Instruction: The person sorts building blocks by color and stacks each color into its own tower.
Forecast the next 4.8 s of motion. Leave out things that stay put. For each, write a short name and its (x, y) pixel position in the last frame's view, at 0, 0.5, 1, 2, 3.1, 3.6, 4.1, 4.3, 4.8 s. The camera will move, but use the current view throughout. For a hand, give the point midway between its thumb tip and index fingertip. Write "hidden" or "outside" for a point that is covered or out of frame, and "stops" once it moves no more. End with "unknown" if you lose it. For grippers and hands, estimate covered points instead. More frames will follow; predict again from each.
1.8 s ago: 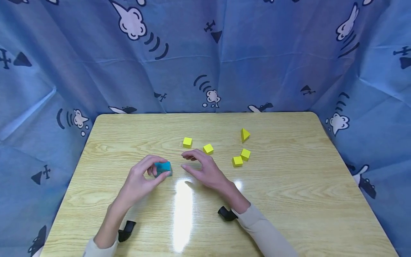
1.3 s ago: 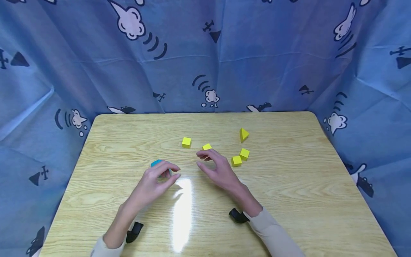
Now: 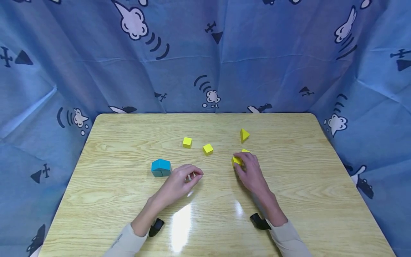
yellow cube block: (237, 161) (237, 164) (231, 166) (227, 167) stops
left hand: (209, 176) (214, 174) (220, 170) (229, 168) (232, 169) stops
right hand: (241, 161) (240, 163) (237, 166) (232, 167) (234, 169) (236, 169) (247, 154) stops

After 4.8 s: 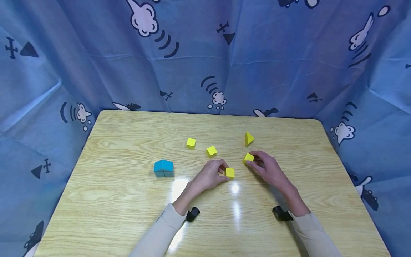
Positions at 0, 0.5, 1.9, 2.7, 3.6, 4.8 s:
yellow cube block: (249, 158) (246, 164) (239, 173) stops
right hand: (255, 158) (252, 165) (243, 174) (241, 160) (224, 148) (223, 149)

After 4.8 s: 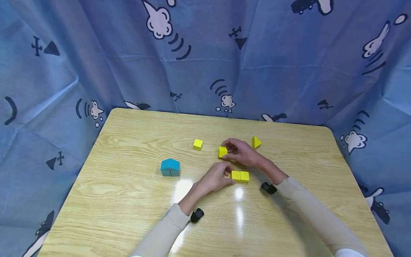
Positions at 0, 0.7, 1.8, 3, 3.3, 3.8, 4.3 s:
yellow cube block: (222, 152) (234, 153) (237, 173) stops
right hand: (230, 152) (240, 154) (245, 172) (242, 175) (242, 174) (244, 172) (244, 156)

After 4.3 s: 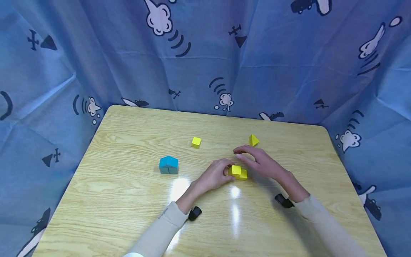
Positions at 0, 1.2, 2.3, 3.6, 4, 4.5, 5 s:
yellow cube block: (196, 142) (196, 142) (204, 145) (231, 147) (240, 153) (248, 161) (247, 170)
right hand: (242, 154) (216, 141) (212, 145) (239, 148) (247, 154) (255, 161) (254, 169)

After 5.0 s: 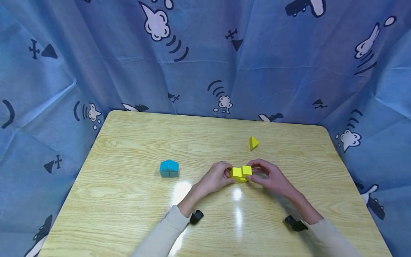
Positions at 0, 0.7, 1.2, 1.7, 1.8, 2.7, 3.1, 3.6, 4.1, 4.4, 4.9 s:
yellow triangular block: (254, 143) (254, 143) (254, 143) (254, 143) (254, 143) (253, 142) (251, 143) (249, 144) (250, 148) (251, 150) (246, 159)
right hand: (254, 171) (253, 174) (256, 168) (260, 157) (260, 155) (263, 141) (258, 141) (256, 143) (257, 148) (258, 150) (255, 159)

